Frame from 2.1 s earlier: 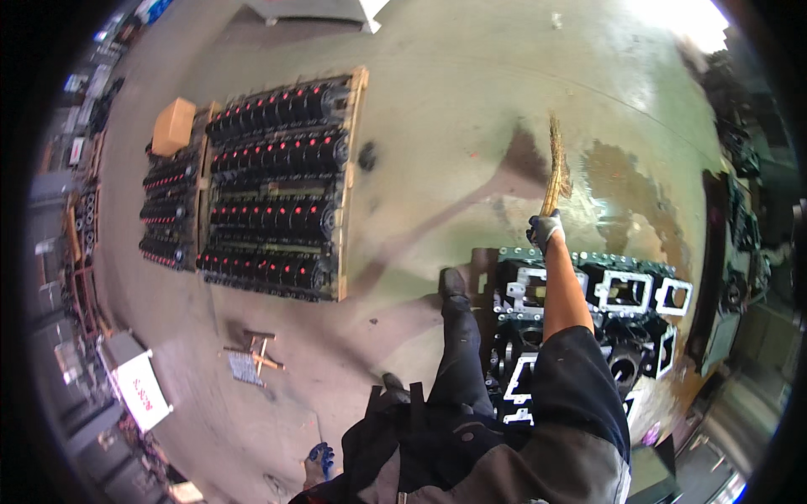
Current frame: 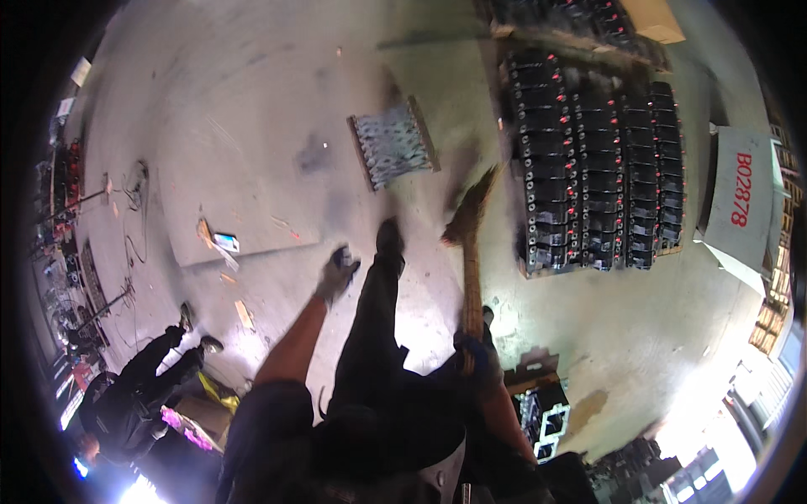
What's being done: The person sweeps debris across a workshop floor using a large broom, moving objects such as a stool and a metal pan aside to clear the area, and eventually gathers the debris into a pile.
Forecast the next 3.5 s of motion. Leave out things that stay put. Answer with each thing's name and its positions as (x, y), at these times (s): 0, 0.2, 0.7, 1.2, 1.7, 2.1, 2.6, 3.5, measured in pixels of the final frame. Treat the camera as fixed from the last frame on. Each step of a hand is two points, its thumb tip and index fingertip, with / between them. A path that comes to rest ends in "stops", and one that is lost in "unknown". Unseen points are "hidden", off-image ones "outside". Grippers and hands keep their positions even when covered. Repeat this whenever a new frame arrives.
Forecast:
straw broom: (472, 258) (498, 263) (477, 213) (406, 157) (462, 147) (392, 143) (383, 155) (320, 81)
wooden folding stool with woven seat: (393, 144) (393, 144) (390, 144) (273, 232) (269, 319) (287, 323) (276, 309) (272, 254)
left hand: (357, 262)/(346, 245) (370, 204)/(348, 186) (366, 170)/(370, 168) (268, 275)/(268, 267) (269, 356)/(272, 350) (287, 365)/(286, 362) (282, 343)/(279, 338) (285, 274)/(290, 275)
right hand: (463, 354)/(464, 340) (465, 350)/(486, 333) (455, 315)/(485, 292) (396, 237)/(423, 215) (428, 210)/(445, 199) (419, 238)/(439, 205) (387, 236)/(404, 215) (360, 115)/(356, 112)

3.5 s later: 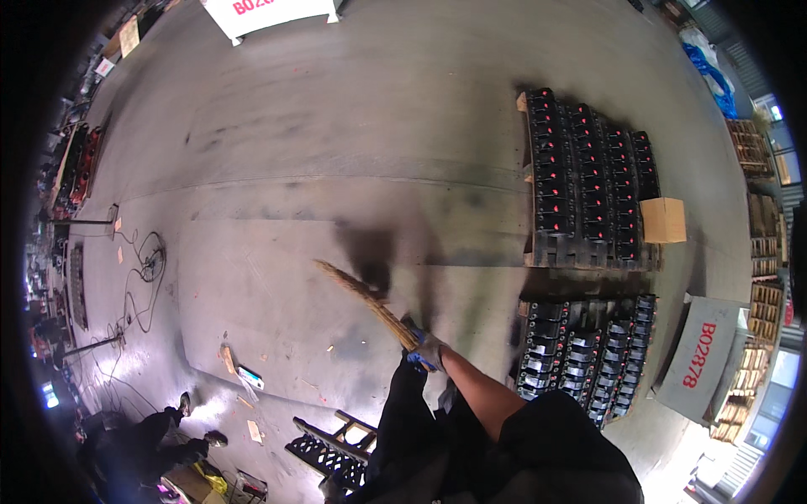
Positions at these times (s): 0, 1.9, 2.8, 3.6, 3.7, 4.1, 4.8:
straw broom: (376, 305) (388, 78) (550, 34) outside outside outside outside
wooden folding stool with woven seat: (334, 451) (344, 160) (391, 16) outside outside outside outside
left hand: (339, 460)/(340, 457) (353, 208)/(351, 216) (390, 38)/(386, 45) outside outside outside outside
right hand: (410, 359)/(404, 348) (431, 107)/(420, 94) (557, 41)/(556, 41) outside/(563, 1) outside outside outside

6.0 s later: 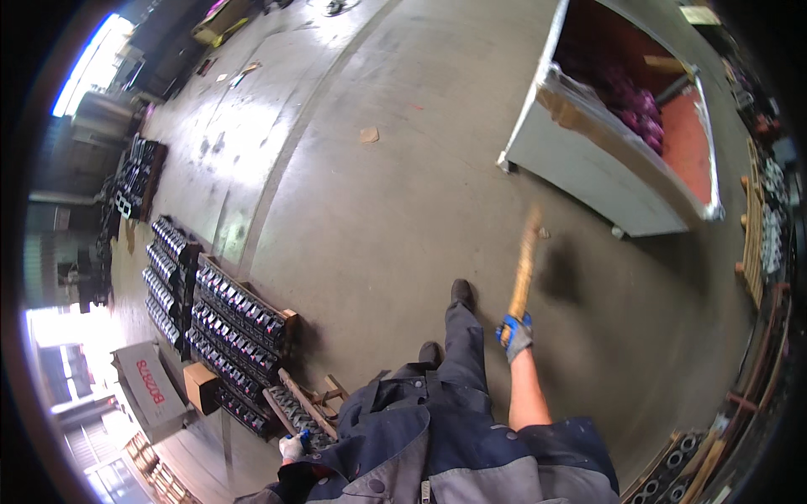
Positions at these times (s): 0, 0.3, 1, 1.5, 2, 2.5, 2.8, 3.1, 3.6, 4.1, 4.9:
straw broom: (525, 268) (548, 275) (378, 127) (422, 120) (369, 83) (295, 95) (284, 94) (303, 144) (317, 140) (259, 164) (249, 266)
wooden folding stool with woven seat: (306, 407) (301, 400) (284, 333) (256, 263) (263, 231) (278, 245) (309, 231) (407, 193) (483, 167) (443, 175) (398, 237)
left hand: (304, 434)/(301, 440) (303, 432)/(300, 436) (290, 355)/(289, 364) (270, 266)/(267, 275) (257, 248)/(255, 252) (282, 253)/(283, 265) (313, 228)/(317, 244) (419, 177)/(427, 192) (501, 144)/(516, 152) (464, 149)/(475, 158) (405, 217)/(415, 222)
right hand: (506, 315)/(512, 309) (518, 281)/(521, 286) (388, 159)/(392, 159) (394, 139)/(391, 142) (359, 108)/(364, 107) (315, 92)/(316, 95) (317, 89)/(320, 90) (347, 93)/(345, 97) (327, 96)/(327, 97) (289, 124)/(291, 124) (256, 224)/(259, 224)

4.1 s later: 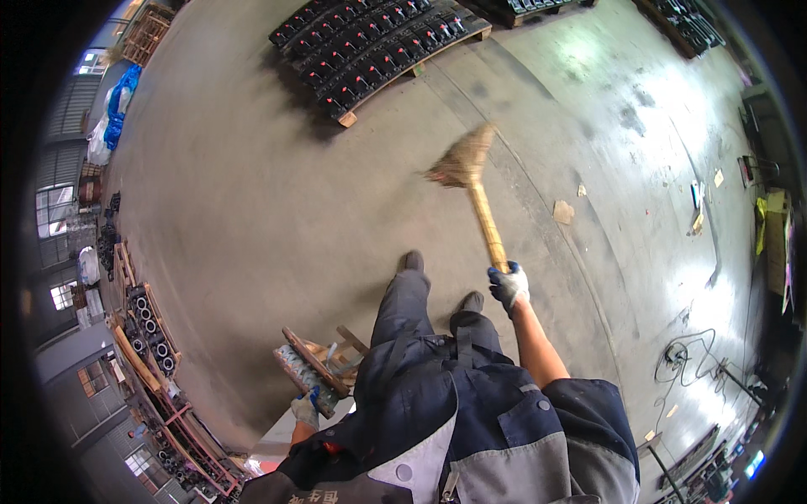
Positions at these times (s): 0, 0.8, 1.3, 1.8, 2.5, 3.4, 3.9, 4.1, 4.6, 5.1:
straw broom: (478, 195) (396, 107) (527, 138) (553, 142) (548, 76) (613, 59) (675, 141) (677, 126) (612, 38) (662, 106)
wooden folding stool with woven seat: (319, 367) (293, 293) (300, 256) (341, 200) hidden hidden (580, 13) (581, 23) (564, 42) (562, 42)
left hand: (316, 395)/(311, 393) (277, 342)/(277, 342) (286, 305)/(285, 308) (302, 263)/(293, 267) unknown
right hand: (488, 270)/(499, 264) (433, 140)/(435, 141) (517, 195)/(524, 199) (575, 193)/(580, 196) (584, 116)/(586, 117) (635, 94)/(635, 99) (686, 167)/(684, 174) (691, 149)/(690, 159) (640, 74)/(641, 81) (671, 120)/(672, 128)

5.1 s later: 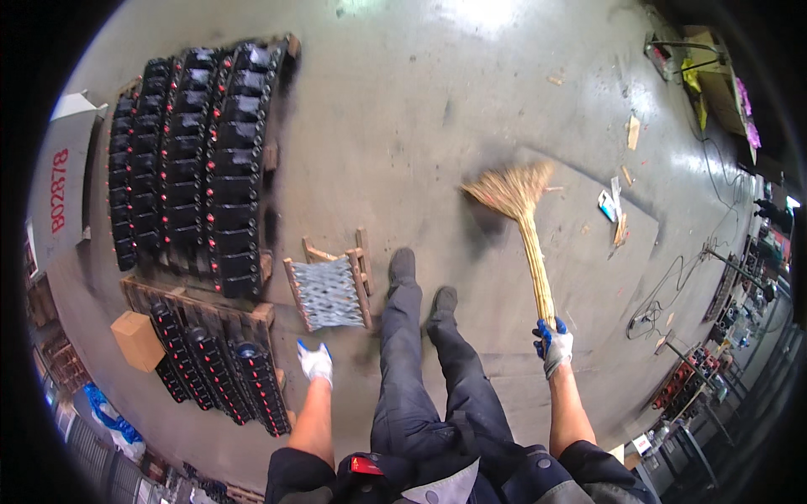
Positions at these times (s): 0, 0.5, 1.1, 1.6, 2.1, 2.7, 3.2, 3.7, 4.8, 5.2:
straw broom: (527, 231) (420, 138) (621, 192) (539, 67) (666, 132) (646, 99) (674, 178) (671, 71) (697, 175) (675, 244)
left hand: (321, 344)/(298, 340) (323, 404)/(312, 398) (327, 353)/(316, 343) (272, 206)/(265, 198) (347, 61)/(338, 63) outside outside outside (720, 45)/(715, 44) (719, 64)/(712, 58)
right hand: (541, 321)/(545, 317) (496, 226)/(505, 209) (613, 257)/(614, 258) (579, 134)/(580, 131) (659, 177)/(657, 182) (650, 145)/(647, 150) (670, 201)/(667, 206) (674, 105)/(671, 111) (692, 187)/(688, 192) (674, 235)/(673, 233)

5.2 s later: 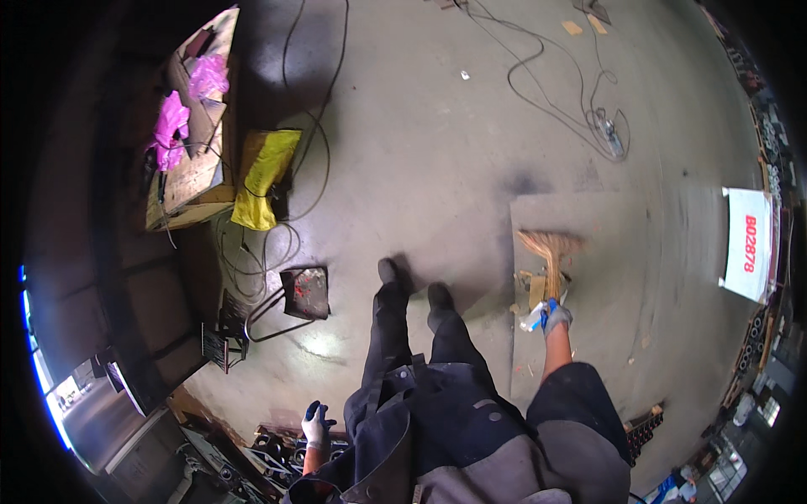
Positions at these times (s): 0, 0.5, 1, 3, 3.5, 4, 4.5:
straw broom: (554, 265) (420, 146) (373, 77) (619, 231) (656, 233) (682, 227) (687, 213)
left hand: (322, 405)/(320, 400) (285, 303)/(288, 300) (245, 295)/(247, 295) (506, 55)/(499, 58) (595, 75)/(584, 77) (630, 101)/(618, 101) (648, 120)/(637, 118)
right hand: (549, 298)/(548, 305) (451, 210)/(461, 207) (411, 98)/(419, 95) (588, 248)/(583, 249) (639, 256)/(636, 255) (676, 251)/(675, 254) (686, 241)/(684, 245)

